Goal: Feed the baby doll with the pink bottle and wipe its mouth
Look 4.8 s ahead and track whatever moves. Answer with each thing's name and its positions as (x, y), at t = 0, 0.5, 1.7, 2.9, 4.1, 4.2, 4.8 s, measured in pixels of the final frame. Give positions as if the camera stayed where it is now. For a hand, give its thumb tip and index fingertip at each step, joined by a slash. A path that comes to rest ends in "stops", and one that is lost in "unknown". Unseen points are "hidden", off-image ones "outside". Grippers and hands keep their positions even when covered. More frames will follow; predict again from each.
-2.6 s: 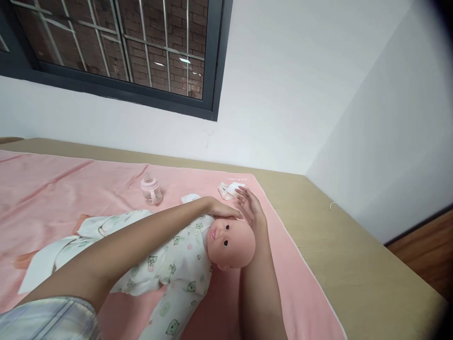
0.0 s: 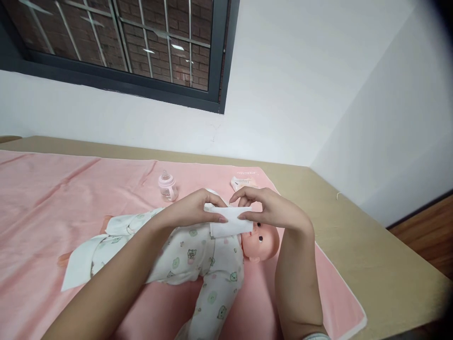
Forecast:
white wipe: (229, 221) (229, 214) (239, 230) (242, 234) (244, 222) (244, 221) (247, 221)
left hand: (229, 221)/(229, 219) (232, 218)/(230, 215) (245, 229)/(235, 231) (237, 230)/(239, 235) (234, 221)/(247, 224) (233, 220)/(247, 224) (235, 221)/(250, 227)
right hand: (241, 218)/(230, 205) (235, 209)/(227, 195) (243, 210)/(240, 209) stops

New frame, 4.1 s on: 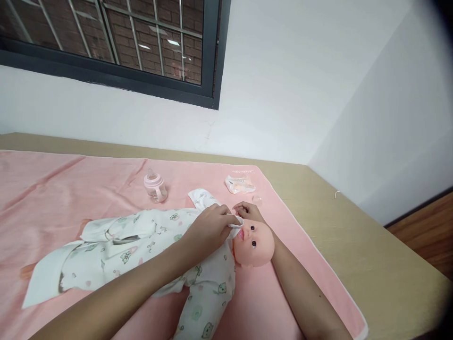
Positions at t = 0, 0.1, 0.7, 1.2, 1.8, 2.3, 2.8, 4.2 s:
white wipe: (235, 226) (236, 225) (239, 225) (240, 228) (237, 226) (236, 232) (236, 238) (234, 228)
left hand: (225, 225)/(239, 228) (224, 224)/(239, 228) (225, 225)/(242, 231) (226, 228)/(242, 235) (225, 225)/(239, 230) (234, 235)/(237, 238) (232, 237)/(231, 242) (228, 229)/(235, 234)

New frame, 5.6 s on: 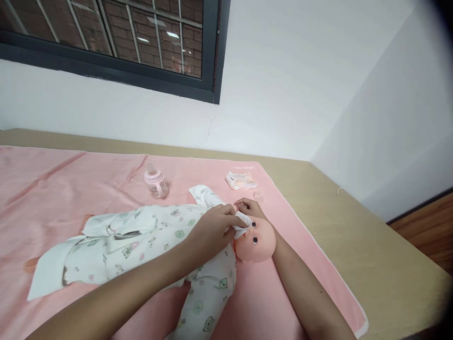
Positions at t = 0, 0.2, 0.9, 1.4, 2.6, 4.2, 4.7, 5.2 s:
white wipe: (242, 224) (242, 223) (211, 212) (155, 225) (230, 187) hidden hidden (224, 183)
pink baby bottle: (156, 183) (156, 183) (156, 183) (156, 183) (154, 184) (172, 185) (178, 172) (205, 175)
left hand: (226, 226)/(245, 230) (226, 227)/(245, 229) (214, 205)/(226, 206) (195, 200)/(212, 201) (130, 192)/(141, 171) (156, 201)/(160, 188) (160, 190)/(161, 170) (192, 191)/(194, 159)
right hand: (237, 211)/(236, 207) (237, 210)/(235, 207) (246, 196)/(244, 195) (221, 215)/(213, 216) (249, 185)/(246, 180) unknown

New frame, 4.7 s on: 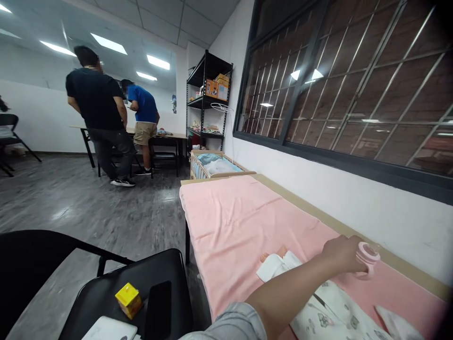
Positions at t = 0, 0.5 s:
pink baby bottle: (365, 260) outside
left hand: (365, 276)/(367, 253) outside

